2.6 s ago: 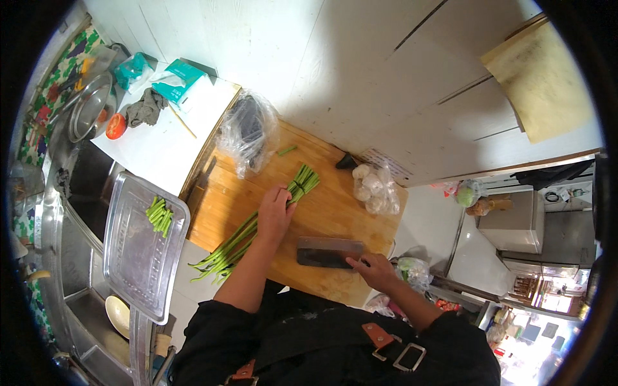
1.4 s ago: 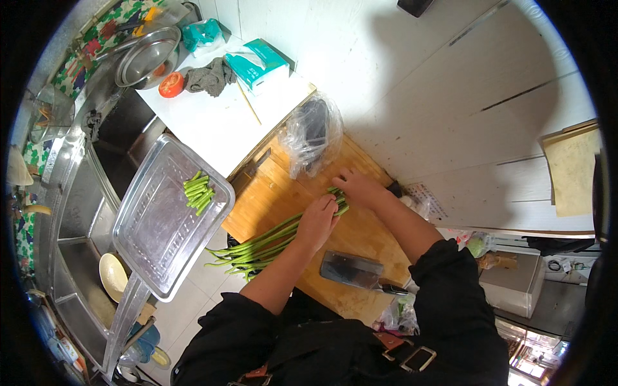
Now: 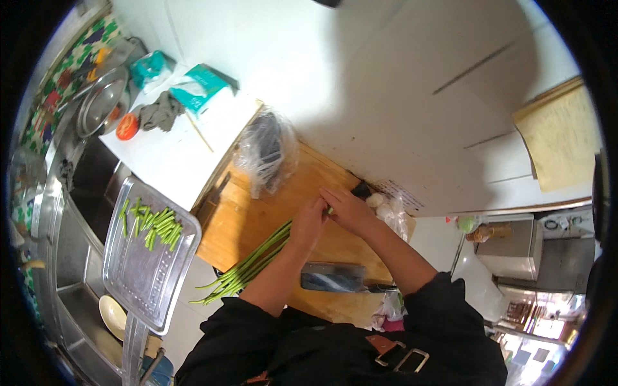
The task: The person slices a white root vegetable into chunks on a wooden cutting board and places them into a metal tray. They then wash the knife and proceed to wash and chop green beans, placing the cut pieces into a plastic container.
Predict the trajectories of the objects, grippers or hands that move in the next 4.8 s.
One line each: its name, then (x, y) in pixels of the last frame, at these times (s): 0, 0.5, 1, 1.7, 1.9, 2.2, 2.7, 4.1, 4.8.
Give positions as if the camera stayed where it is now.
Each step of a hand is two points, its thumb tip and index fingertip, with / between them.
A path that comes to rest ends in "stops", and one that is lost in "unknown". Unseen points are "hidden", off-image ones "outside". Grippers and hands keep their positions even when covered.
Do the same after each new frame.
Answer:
steel cleaver: (334, 278) (334, 278) (334, 278) (334, 278) (334, 278) (342, 277) (336, 224) (331, 269) (331, 269)
bunch of long green beans: (265, 253) (264, 249) (264, 248) (266, 245) (262, 245) (266, 244) (265, 244) (252, 246) (251, 272)
handful of cut green bean pieces: hidden hidden hidden hidden hidden hidden (328, 202) (313, 197) (155, 221)
left hand: (328, 216)/(325, 208) (315, 230)/(308, 224) (313, 229)/(307, 225) (314, 227)/(310, 222) (310, 227)/(305, 222) (311, 226)/(306, 221) (312, 226)/(306, 220) (300, 220)/(294, 216) (310, 212)/(310, 210)
right hand: (332, 215)/(321, 193) (329, 205)/(326, 200) (331, 206)/(322, 194) (337, 211)/(330, 189) (353, 271)/(349, 249) (369, 299)/(366, 282) (353, 253)/(357, 250) (315, 203)/(309, 196) (170, 220)/(156, 207)

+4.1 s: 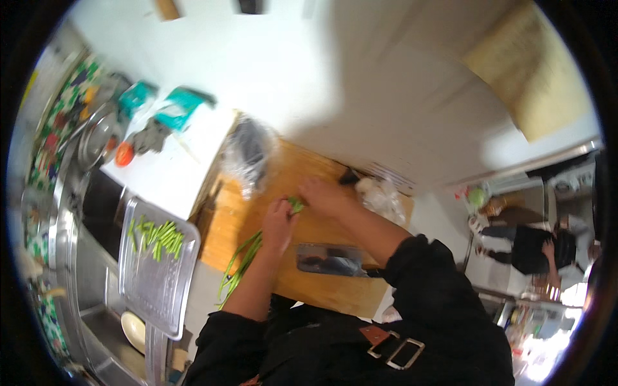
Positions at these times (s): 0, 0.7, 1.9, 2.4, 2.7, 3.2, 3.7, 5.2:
steel cleaver: (331, 260) (331, 260) (331, 260) (342, 251) (318, 216) (315, 218) (341, 265) (341, 265)
bunch of long green beans: (253, 246) (257, 272) (260, 243) (259, 244) (258, 246) (260, 248) (258, 245) (263, 249)
handful of cut green bean pieces: (307, 192) (161, 233) (156, 228) (156, 228) (156, 228) (156, 228) (156, 228) hidden
left hand: (297, 216)/(290, 212) (306, 207)/(306, 205) (301, 226)/(292, 221) (296, 224)/(291, 220) (299, 223)/(293, 220) (298, 224)/(293, 220) (297, 223)/(292, 219) (308, 215)/(306, 213)
right hand: (309, 198)/(303, 191) (173, 230)/(159, 220) (319, 202)/(313, 190) (365, 278)/(365, 265) (342, 245)/(347, 239) (334, 243)/(338, 238) (364, 286)/(361, 274) (318, 204)/(305, 195)

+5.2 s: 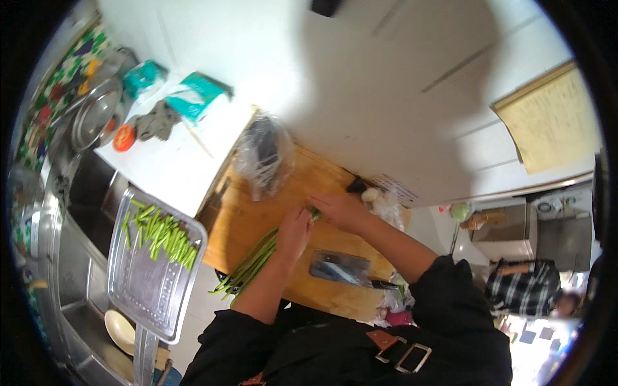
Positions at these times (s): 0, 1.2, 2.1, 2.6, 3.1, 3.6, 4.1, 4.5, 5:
steel cleaver: (342, 268) (338, 267) (322, 217) (321, 220) (332, 222) (359, 300) (352, 296) stops
bunch of long green beans: (265, 251) (262, 247) (260, 248) (260, 247) (254, 254) (279, 246) (286, 242) (296, 238) (285, 233)
handful of cut green bean pieces: hidden hidden hidden (320, 212) (320, 212) (320, 212) (311, 216) (307, 205) (307, 205)
left hand: (311, 218)/(309, 217) (298, 227)/(295, 223) (299, 227)/(295, 223) (301, 228)/(295, 224) (292, 231)/(287, 227) (286, 252)/(271, 247) (285, 250)/(273, 238) (304, 245)/(306, 234) (292, 229)/(293, 225)
right hand: (323, 209)/(312, 198) (362, 289)/(362, 267) (339, 244)/(344, 241) (335, 246)/(340, 244) (334, 250)/(339, 243) (335, 297)/(331, 287) (277, 217)/(277, 215) (283, 218)/(279, 214) (288, 220)/(285, 219)

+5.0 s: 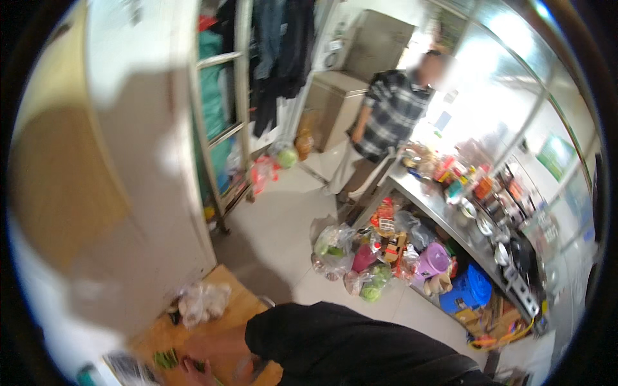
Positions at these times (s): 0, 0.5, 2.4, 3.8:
steel cleaver: (247, 370) (247, 370) (234, 356) (264, 360)
bunch of long green beans: (199, 367) outside outside outside
left hand: (198, 360)/(196, 358) (212, 363)/(207, 367) (211, 366)/(206, 366) (225, 371)/(214, 372)
right hand: (190, 359)/(191, 358) (231, 343)/(216, 334) (271, 352)/(264, 344) (213, 349)/(203, 349)

